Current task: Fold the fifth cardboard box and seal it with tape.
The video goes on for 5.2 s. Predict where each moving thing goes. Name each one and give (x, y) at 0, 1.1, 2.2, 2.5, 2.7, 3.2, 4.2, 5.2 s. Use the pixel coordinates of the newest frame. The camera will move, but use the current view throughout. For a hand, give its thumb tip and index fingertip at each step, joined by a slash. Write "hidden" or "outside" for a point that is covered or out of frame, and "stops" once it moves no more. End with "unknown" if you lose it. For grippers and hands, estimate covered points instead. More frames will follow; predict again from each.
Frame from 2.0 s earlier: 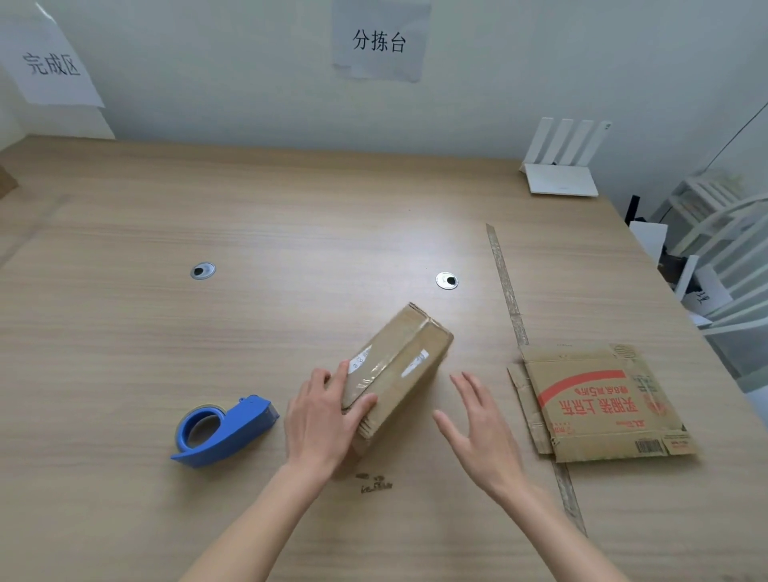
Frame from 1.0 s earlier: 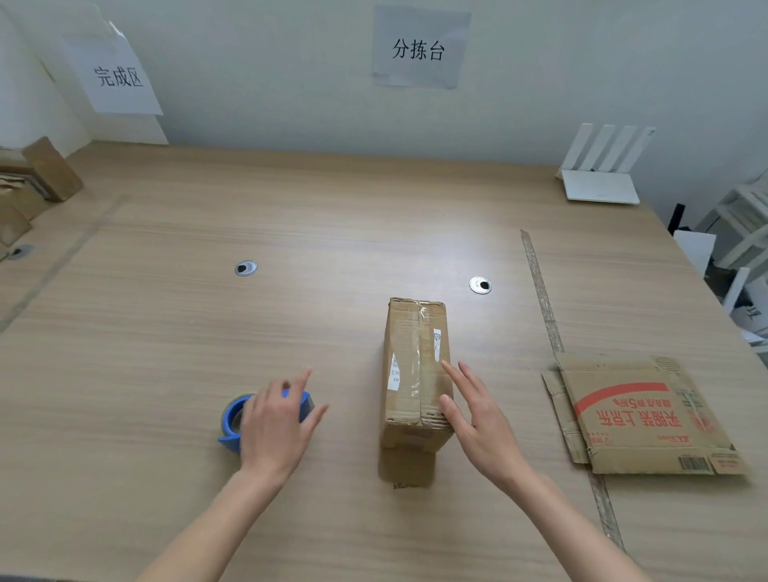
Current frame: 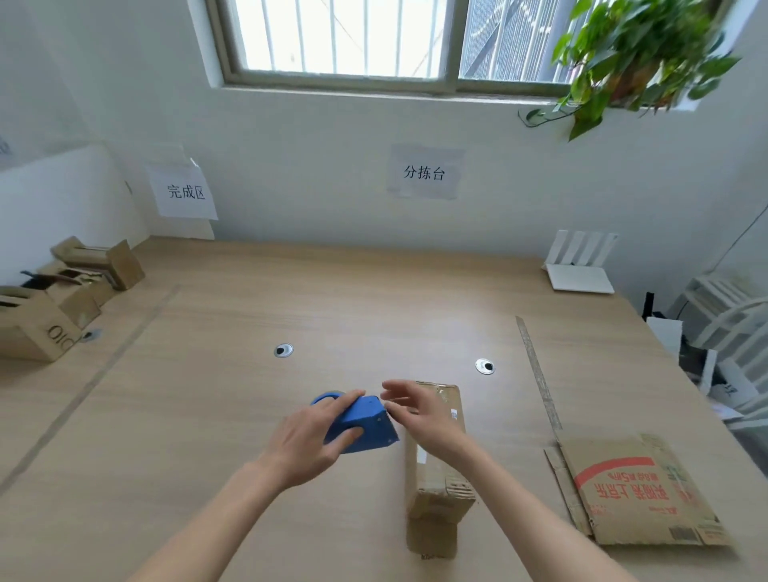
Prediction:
blue tape dispenser: (356, 422) (370, 488) (374, 486) (372, 486) (363, 487) (348, 486) (341, 491) (324, 499)
left hand: (356, 428)/(362, 388) (394, 469)/(398, 456) (401, 467)/(401, 457) (398, 467)/(399, 455) (387, 467)/(392, 456) (377, 467)/(378, 455) (361, 494)/(356, 470) (426, 493)/(426, 459)
right hand: (385, 403)/(381, 388) (484, 494)/(484, 498) (466, 500)/(475, 492) (421, 467)/(434, 433) (420, 475)/(434, 439) (419, 475)/(434, 438) (401, 487)/(429, 445) (442, 488)/(435, 456)

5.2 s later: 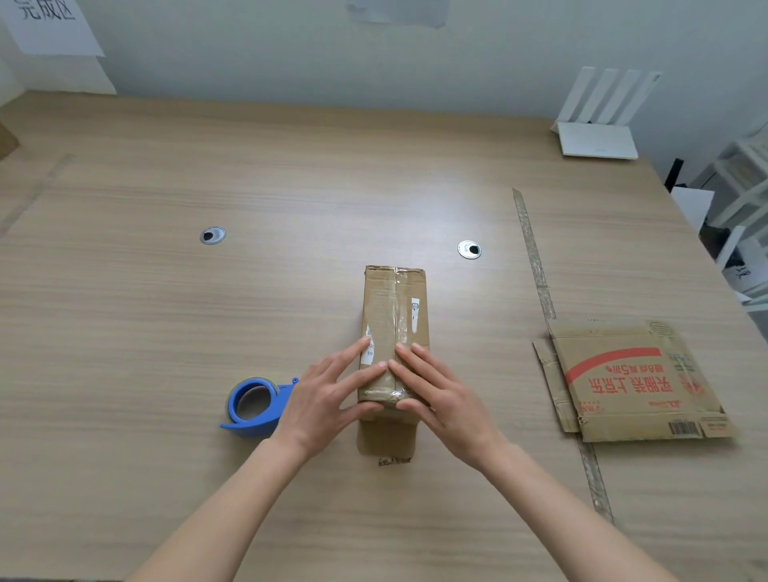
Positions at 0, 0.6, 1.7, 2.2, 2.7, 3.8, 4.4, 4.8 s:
plain brown cardboard box with white labels: (394, 348) (394, 346) (401, 341) (416, 331) (432, 338) (412, 316) (407, 309) (407, 309)
left hand: (379, 401)/(382, 361) (376, 403)/(382, 362) (380, 395)/(385, 355) (411, 356)/(414, 305) (409, 358)/(414, 304) (413, 347)/(398, 306) (336, 360)/(321, 326) (303, 413)/(297, 362)
right hand: (400, 395)/(394, 356) (422, 401)/(408, 366) (417, 398)/(410, 364) (475, 352)/(448, 329) (479, 374)/(456, 314) (441, 336)/(432, 300) (426, 315)/(418, 279) (363, 328)/(353, 291)

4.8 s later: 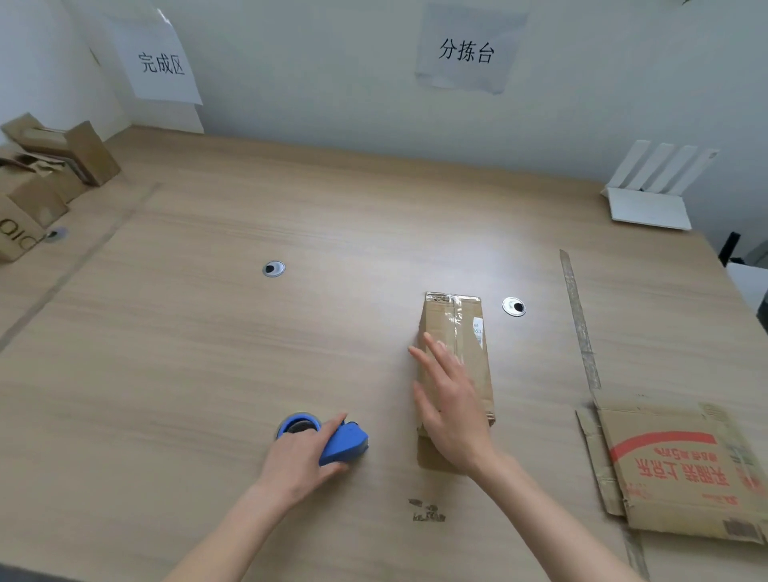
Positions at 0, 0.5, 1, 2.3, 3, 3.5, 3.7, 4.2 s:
blue tape dispenser: (323, 440) (309, 272) outside (401, 320) (368, 390) (362, 397) (363, 397) (380, 402)
left hand: (348, 457)/(346, 405) (324, 295)/(343, 234) (343, 21)/outside (415, 323)/(430, 295) (400, 387)/(402, 366) (392, 389)/(393, 370) (393, 390)/(393, 371) (410, 395)/(403, 379)
right hand: (417, 384)/(411, 347) (390, 290)/(389, 249) (442, 18)/(447, 8) (520, 342)/(518, 341) (510, 418)/(513, 425) (502, 417)/(504, 421) (499, 421)/(499, 426) (495, 421)/(492, 422)

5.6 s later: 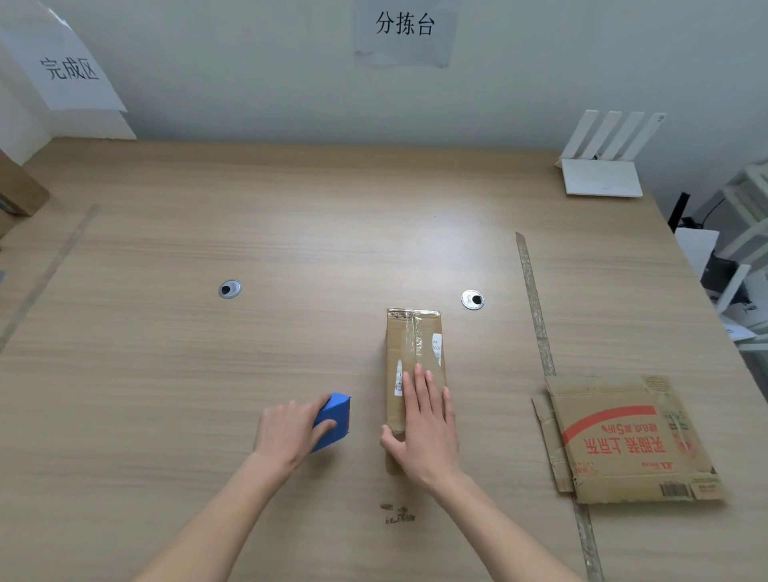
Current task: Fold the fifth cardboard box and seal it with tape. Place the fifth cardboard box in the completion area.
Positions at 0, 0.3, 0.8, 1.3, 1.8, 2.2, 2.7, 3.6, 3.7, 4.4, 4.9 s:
plain brown cardboard box with white labels: (415, 379) (416, 377) (415, 380) (415, 381) (415, 380) (416, 380) (415, 382) (407, 326) (416, 291) (253, 53) outside
blue tape dispenser: (314, 424) (311, 431) (307, 435) stops
left hand: (332, 416)/(329, 394) (326, 456)/(324, 418) (333, 438)/(319, 407) (403, 431)/(407, 397) (415, 442)/(406, 401) (419, 438)/(407, 404) (401, 442)/(410, 398) (419, 345)/(391, 299) (401, 271)/(396, 260) (125, 74)/(87, 25) unknown
right hand: (387, 425)/(409, 373) (373, 434)/(405, 378) (446, 428)/(434, 398) (443, 431)/(437, 400) (432, 435)/(435, 402) (428, 436)/(435, 403) (445, 440)/(435, 407) (439, 355)/(439, 321) (454, 281)/(430, 291) outside/(333, 59) unknown

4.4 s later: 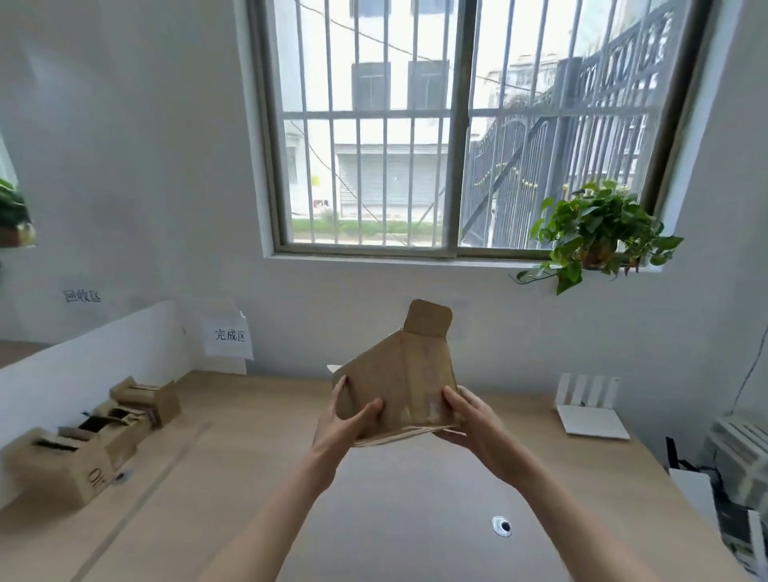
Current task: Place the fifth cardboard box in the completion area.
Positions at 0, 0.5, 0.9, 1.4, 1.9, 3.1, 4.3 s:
plain brown cardboard box with white labels: (396, 384) (216, 449) (41, 507) outside (22, 519) (21, 498) (21, 498)
left hand: (385, 406)/(356, 381) (155, 502)/(121, 438) outside outside outside (20, 498)/(11, 495) (130, 430)/(137, 382)
right hand: (443, 392)/(432, 400) (206, 470)/(252, 393) outside/(60, 431) outside outside/(28, 460) (30, 503)/(55, 462) (170, 442)/(206, 387)

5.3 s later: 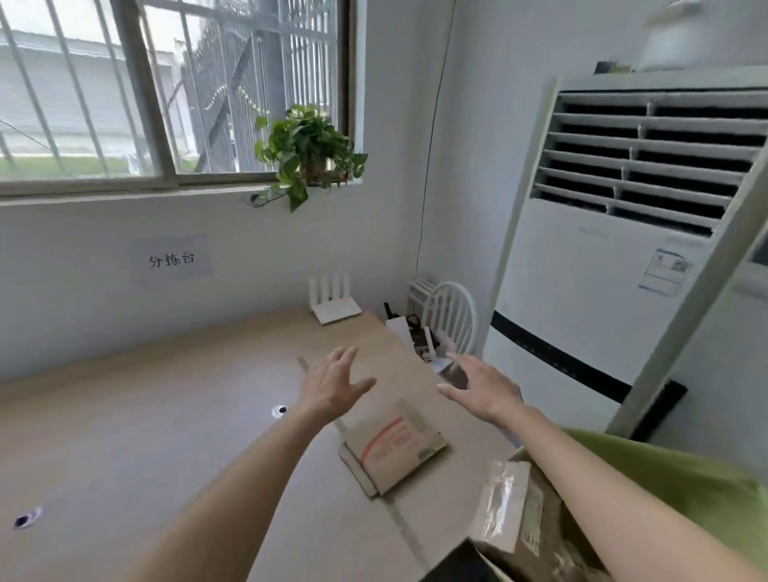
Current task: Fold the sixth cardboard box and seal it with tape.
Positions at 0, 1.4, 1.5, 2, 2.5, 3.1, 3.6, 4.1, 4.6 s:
cardboard box with red print: (395, 446) (391, 445) (393, 440) (391, 434) (324, 433) (280, 498) (280, 496) (287, 519) (277, 525)
left hand: (375, 377)/(355, 342) (381, 435)/(350, 428) (381, 430)/(350, 420) (379, 429)/(344, 414) (294, 432)/(275, 418) (255, 511)/(234, 493) (244, 502)/(217, 486) (251, 522)/(244, 510) (245, 536)/(238, 523)
right hand: (438, 383)/(448, 352) (399, 422)/(415, 402) (399, 417)/(416, 401) (395, 416)/(404, 408) (341, 423)/(347, 398) (306, 502)/(305, 469) (306, 470)/(315, 435) (312, 490)/(306, 477) (305, 495)/(297, 482)

